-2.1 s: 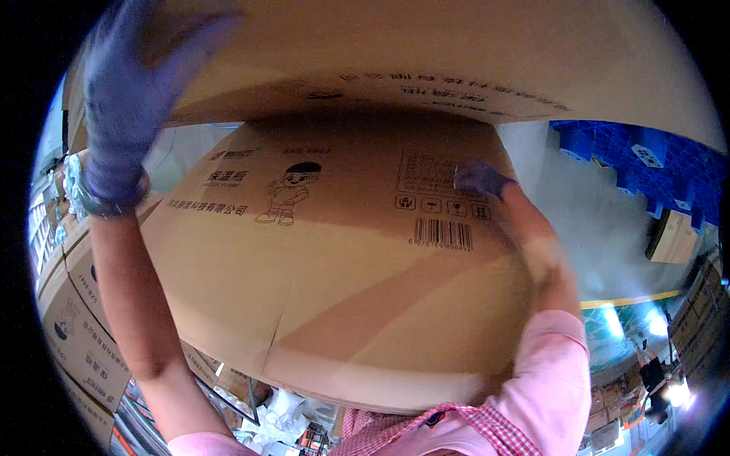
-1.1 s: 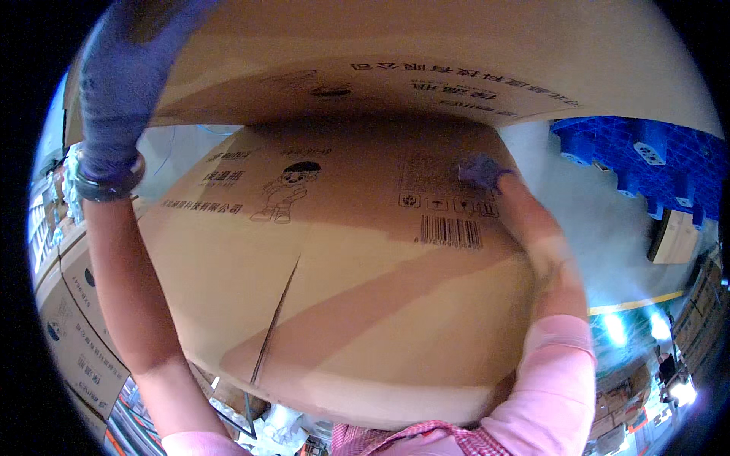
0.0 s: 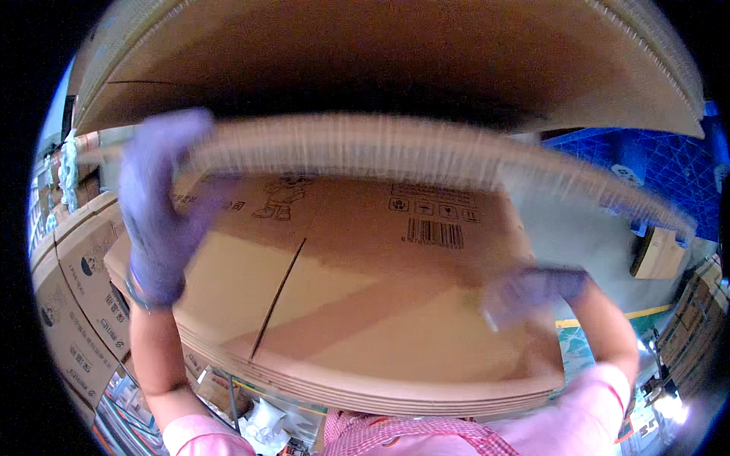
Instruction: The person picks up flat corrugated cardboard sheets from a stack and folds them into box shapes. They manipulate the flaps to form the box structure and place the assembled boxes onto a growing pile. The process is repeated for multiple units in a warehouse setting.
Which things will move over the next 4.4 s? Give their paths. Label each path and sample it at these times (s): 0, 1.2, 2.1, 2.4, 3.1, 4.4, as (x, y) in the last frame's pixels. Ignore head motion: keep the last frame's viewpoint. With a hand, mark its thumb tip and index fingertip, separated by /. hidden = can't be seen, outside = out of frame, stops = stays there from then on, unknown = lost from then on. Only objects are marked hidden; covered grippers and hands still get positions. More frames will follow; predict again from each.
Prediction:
small white stamp: (490, 319) (512, 188) (525, 193) (475, 159) (479, 167) hidden
flattened printed carton: hidden (357, 235) (385, 26) (418, 33) hidden hidden
flattened printed carton: hidden hidden (356, 226) (356, 226) (383, 42) hidden
left hand: (225, 174)/(205, 126) (231, 19)/outside (218, 96)/outside outside (216, 2)/outside (230, 150)/(253, 115)
right hand: (496, 314)/(492, 315) (513, 186)/(515, 189) (528, 184)/(531, 196) (470, 160)/(481, 157) (479, 170)/(482, 169) (536, 188)/(530, 191)

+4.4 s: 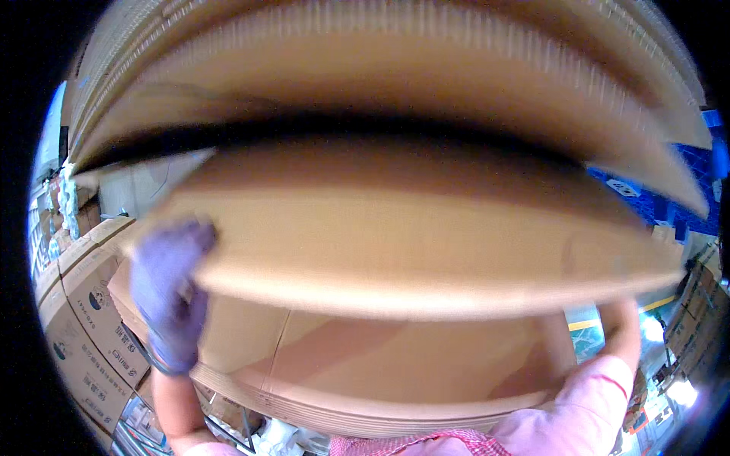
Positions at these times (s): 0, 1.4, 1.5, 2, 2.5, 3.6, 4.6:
small white stamp: hidden hidden hidden (465, 190) hidden (148, 125) (92, 207)
bundle of flattened cartons: (365, 370) (365, 370) (365, 370) (365, 370) (365, 370) (365, 370) (176, 209)
flattened printed carton: (394, 205) (348, 59) (348, 59) hidden hidden hidden hidden
flattened printed carton: hidden (370, 240) (395, 204) (420, 84) hidden hidden hidden
flattened printed carton: hidden hidden hidden (381, 269) (179, 101) (123, 125) hidden
left hand: (194, 275)/(205, 240) (308, 149)/(275, 145) (336, 60)/(330, 31) (281, 69)/outside (294, 42)/(291, 27) (153, 290)/(159, 285) (97, 257)/(104, 265)
right hand: (531, 223)/(524, 225) (642, 72)/(623, 66) (683, 230)/(661, 209) (468, 191)/(469, 189) (468, 227)/(469, 231) (145, 125)/(150, 123) (89, 203)/(94, 209)

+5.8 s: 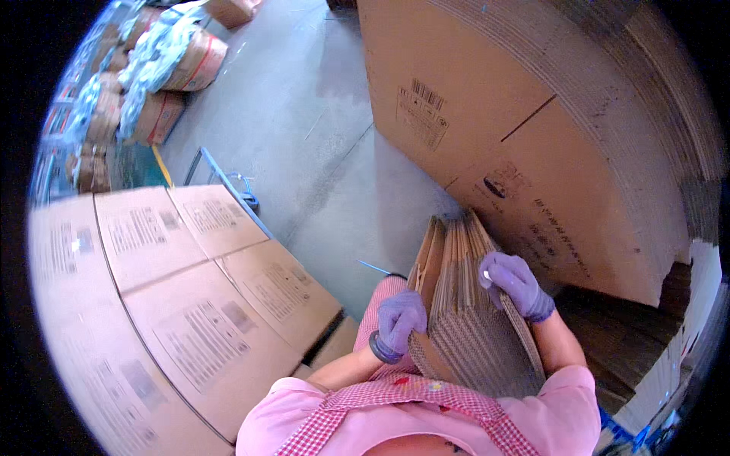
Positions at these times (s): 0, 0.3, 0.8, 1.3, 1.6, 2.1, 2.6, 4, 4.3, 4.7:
small white stamp: (486, 275) (360, 189) (232, 98) (288, 63) (403, 195) (431, 227) (392, 131) (424, 138) (411, 115) (383, 123)
bundle of flattened cartons: (468, 313) (417, 269) (336, 203) (345, 212) (346, 186) (355, 204) (358, 175) (367, 183) (375, 172) (329, 111)
flattened printed carton: hidden hidden hidden hidden (432, 132) (474, 104) (474, 104) hidden hidden hidden
flattened printed carton: hidden hidden hidden hidden hidden hidden hidden (381, 191) (381, 191) (453, 135)
left hand: (417, 314)/(417, 329) (309, 228)/(313, 252) (211, 182)/(215, 188) (254, 145)/(269, 96) (345, 25)/outside (271, 177)/(290, 153) (242, 190)/(267, 178) (245, 209)/(278, 192) (250, 192)/(278, 180) (391, 40)/(399, 22)
right hand: (488, 271)/(483, 286) (362, 182)/(364, 199) (232, 92)/(239, 110) (289, 61)/(285, 75) (400, 194)/(405, 185) (438, 216)/(437, 225) (395, 131)/(392, 132) (426, 141)/(423, 140) (414, 117)/(410, 118) (383, 115)/(374, 129)

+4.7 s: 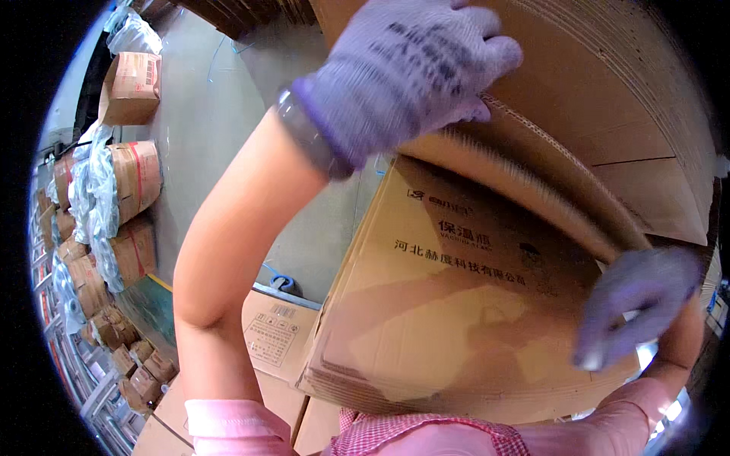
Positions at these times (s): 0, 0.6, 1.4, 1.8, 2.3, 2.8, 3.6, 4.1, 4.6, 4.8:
small white stamp: (592, 361) (429, 143) (447, 150) (566, 323) (444, 152) (466, 259) (586, 401) (460, 170) (534, 374) (453, 199)
bundle of flattened cartons: (456, 302) (467, 279) (463, 280) (474, 319) (454, 283) (453, 310) (453, 310) (457, 292) (462, 321) (457, 302)
flattened printed carton: (519, 171) (515, 116) (515, 116) hidden hidden hidden hidden hidden hidden hidden
flattened printed carton: hidden (467, 261) (467, 261) (557, 202) (505, 121) hidden hidden hidden hidden hidden
flattened printed carton: hidden hidden hidden hidden (455, 269) (505, 145) hidden hidden hidden hidden
flattened printed carton: hidden hidden hidden hidden hidden (458, 290) (515, 192) (516, 134) hidden hidden
flattened printed carton: hidden hidden hidden hidden hidden hidden hidden (459, 278) (555, 191) (511, 131)
left hand: (480, 123)/(488, 83) (366, 360)/(377, 341) (372, 379)/(386, 353) (470, 234)/(517, 164) (362, 385)/(375, 357) (381, 369)/(411, 300) (448, 151)/(460, 110) (359, 392)/(373, 361) (498, 149)/(518, 85) (365, 399)/(372, 353)
right hand: (587, 346)/(562, 342) (436, 144)/(428, 151) (444, 153)/(439, 157) (568, 305)/(546, 304) (445, 154)/(438, 156) (472, 262)/(467, 267) (588, 378)/(563, 364) (450, 164)/(446, 166) (542, 383)/(521, 378) (456, 200)/(452, 205)

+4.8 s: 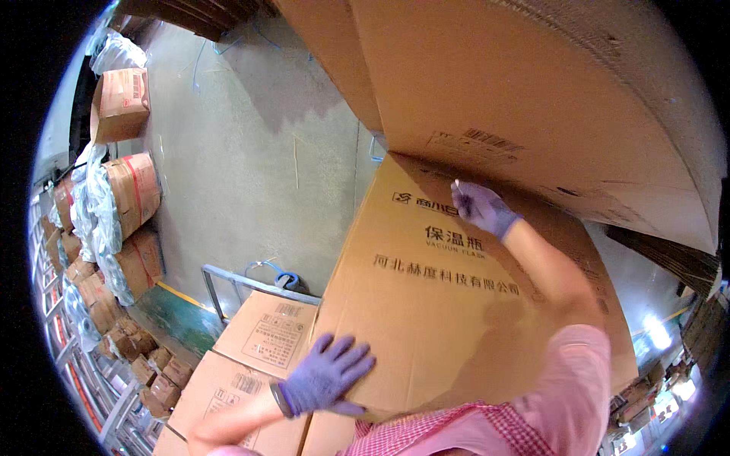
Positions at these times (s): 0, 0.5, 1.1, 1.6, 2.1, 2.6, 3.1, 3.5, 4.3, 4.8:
small white stamp: (456, 184) (491, 229) (464, 164) outside (448, 157) (527, 393) (422, 159) (564, 429) (496, 243) (455, 193)
bundle of flattened cartons: (462, 302) (455, 328) (461, 292) (439, 392) (454, 298) (454, 383) (450, 302) (437, 359) (437, 359) (456, 311)
flattened printed carton: (462, 285) (447, 285) (519, 109) hidden hidden hidden hidden hidden hidden hidden
flattened printed carton: hidden hidden (462, 277) (536, 215) (509, 115) hidden hidden hidden hidden hidden
flattened printed carton: hidden hidden hidden hidden (455, 283) (553, 172) (492, 120) hidden hidden hidden
flattened printed carton: hidden hidden hidden hidden hidden hidden (449, 286) (553, 218) (492, 139) hidden
flattened printed carton: hidden hidden hidden hidden hidden hidden hidden hidden (462, 302) (509, 134)
left hand: (364, 409)/(370, 361) (399, 345)/(389, 316) (355, 408)/(362, 376) (457, 250)/(505, 175) (356, 408)/(369, 381) (438, 316)/(468, 250) (362, 409)/(367, 382) (453, 265)/(473, 210) (386, 365)/(404, 338) (363, 422)/(374, 383)
right hand: (460, 185)/(456, 191) (496, 228)/(475, 237) (465, 159)/(460, 160) (611, 445)/(580, 437) (447, 154)/(442, 158) (536, 372)/(513, 357) (436, 166)/(432, 170) (565, 413)/(536, 401) (492, 246)/(472, 250) (455, 192)/(451, 195)

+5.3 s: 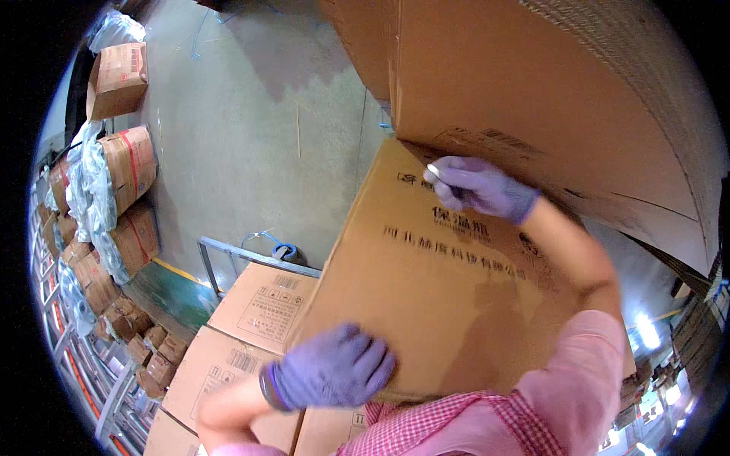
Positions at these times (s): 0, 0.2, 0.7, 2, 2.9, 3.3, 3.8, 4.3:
small white stamp: (433, 171) (660, 341) (581, 268) (462, 197) (476, 236) (583, 333) (615, 353) (668, 339)
flattened printed carton: (462, 279) (542, 248) (528, 122) hidden hidden hidden hidden hidden
flattened printed carton: hidden (462, 385) (466, 285) (584, 163) (623, 223) (512, 111) stops
left hand: (374, 373)/(385, 354) (483, 253)/(520, 171) (396, 356)/(418, 335) (499, 103)/(491, 60) (522, 112)/(518, 70) (464, 56)/outside (692, 251)/(715, 240) (696, 248)/(704, 233)
right hand: (445, 169)/(434, 180) (634, 331)/(603, 318) (587, 283)/(567, 288) (463, 199)/(457, 204) (494, 235)/(478, 234) (588, 340)/(577, 328) (615, 357)/(613, 351) (668, 342)/(667, 336)

